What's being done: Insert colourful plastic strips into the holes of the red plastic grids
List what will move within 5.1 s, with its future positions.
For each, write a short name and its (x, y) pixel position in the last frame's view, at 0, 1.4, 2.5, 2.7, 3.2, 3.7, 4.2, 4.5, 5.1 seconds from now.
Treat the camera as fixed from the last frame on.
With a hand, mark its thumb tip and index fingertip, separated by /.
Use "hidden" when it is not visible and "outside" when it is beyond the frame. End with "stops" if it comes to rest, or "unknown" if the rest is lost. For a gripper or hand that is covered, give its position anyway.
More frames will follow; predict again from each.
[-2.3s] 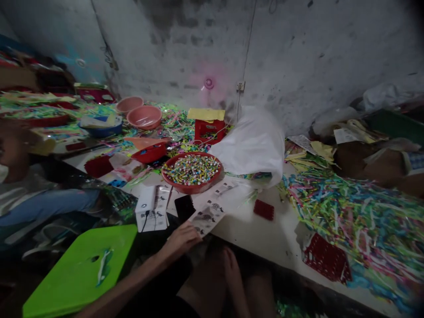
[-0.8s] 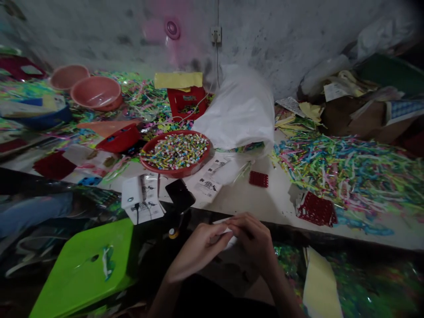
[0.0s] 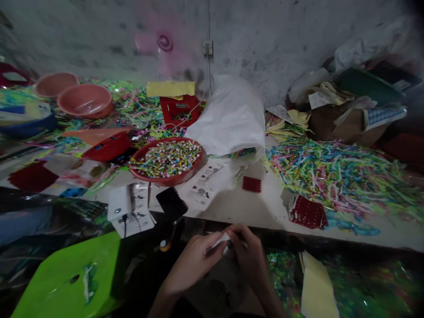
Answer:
printed label sheet with yellow backing: (221, 246) (230, 266) (206, 186) stops
white printed toy label: hidden hidden (255, 204) (253, 201) (253, 194) (250, 181) stops
left hand: (227, 242)/(226, 252) (233, 232)/(233, 229) (260, 209)/(257, 211) (251, 201)/(249, 203) (246, 191)/(244, 193) (242, 181)/(237, 173) (242, 180)/(242, 176) stops

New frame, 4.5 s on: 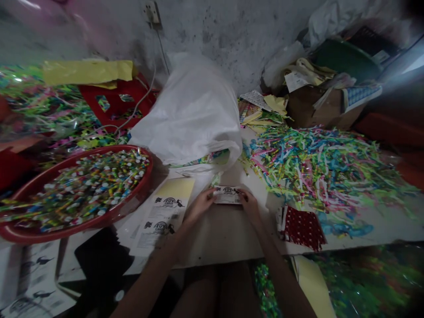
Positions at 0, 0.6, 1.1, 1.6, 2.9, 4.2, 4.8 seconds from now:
white printed toy label: (227, 195) (229, 195) (229, 194) (230, 196) (195, 300) (187, 297) (173, 303)
red plastic grid: (228, 204) (228, 204) (231, 203) (232, 207) outside outside outside
left hand: (216, 196)/(218, 189) (220, 194)/(218, 186) (224, 194)/(219, 187) (224, 201)/(218, 190) (188, 308)/(195, 270) (176, 313)/(182, 277) (164, 315)/(170, 270)
right hand: (240, 194)/(237, 190) (240, 194)/(237, 190) (240, 194)/(239, 190) (237, 198)/(241, 196) (229, 279)/(231, 272) (222, 277)/(228, 258) (218, 289)/(220, 298)

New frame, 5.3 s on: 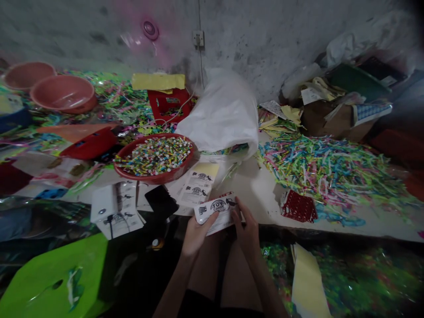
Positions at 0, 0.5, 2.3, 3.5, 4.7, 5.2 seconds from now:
red plastic grid: (221, 197) (223, 202) (264, 212) hidden (234, 205) (236, 205)
red plastic grid: hidden hidden hidden (270, 212) (243, 198) (245, 199)
right hand: (236, 211)/(237, 199) (236, 212)/(230, 210) (256, 229)/(253, 215) (262, 220)/(256, 207) (247, 197)/(245, 194) (245, 199)/(249, 198)

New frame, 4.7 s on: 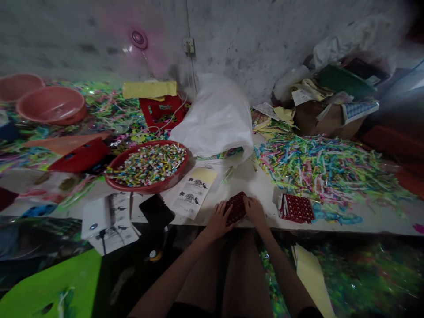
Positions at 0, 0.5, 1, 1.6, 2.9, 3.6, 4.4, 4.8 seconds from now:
green and white plastic strip: (229, 174) (229, 174) (229, 174) (229, 174) (230, 170) (232, 232) (174, 297) (173, 296)
left hand: (234, 224)/(233, 205) (235, 226)/(240, 209) (236, 227)/(240, 209) (238, 226)/(239, 210) (230, 172)/(229, 172) (229, 246)/(237, 229) outside/(176, 295) (172, 311)/(178, 284)
right hand: (245, 201)/(242, 198) (243, 203)/(247, 202) (248, 197)/(248, 197) (235, 197)/(235, 190) unknown

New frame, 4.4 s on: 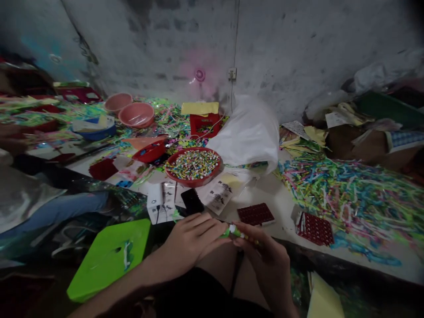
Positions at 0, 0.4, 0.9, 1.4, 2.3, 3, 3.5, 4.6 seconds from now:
green and white plastic strip: (227, 231) (223, 232) (223, 230) (224, 245) (241, 211) (232, 193) (234, 203) hidden
left hand: (228, 239)/(227, 231) (225, 237)/(225, 231) (222, 236)/(225, 230) (227, 251)/(228, 254) (247, 222)/(250, 223) (255, 230)/(260, 234) (253, 236)/(259, 240) (258, 226)/(264, 215)
right hand: (238, 241)/(235, 228) (238, 245)/(229, 232) (233, 245)/(227, 234) (232, 258)/(229, 266) (253, 226)/(253, 238) (262, 242)/(262, 251) (258, 251)/(259, 262) (265, 202)/(264, 204)

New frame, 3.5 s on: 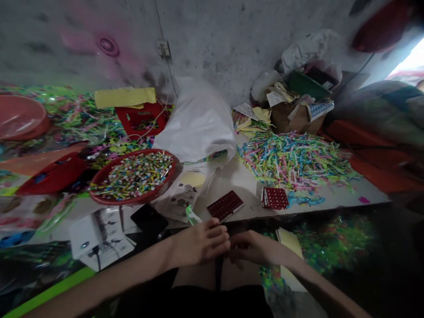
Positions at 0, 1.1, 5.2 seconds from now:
left hand: (222, 244)/(230, 244) (230, 216)/(234, 204) (202, 192)/(198, 185)
right hand: (230, 256)/(233, 266) (232, 190)/(232, 192) (256, 190)/(257, 192)

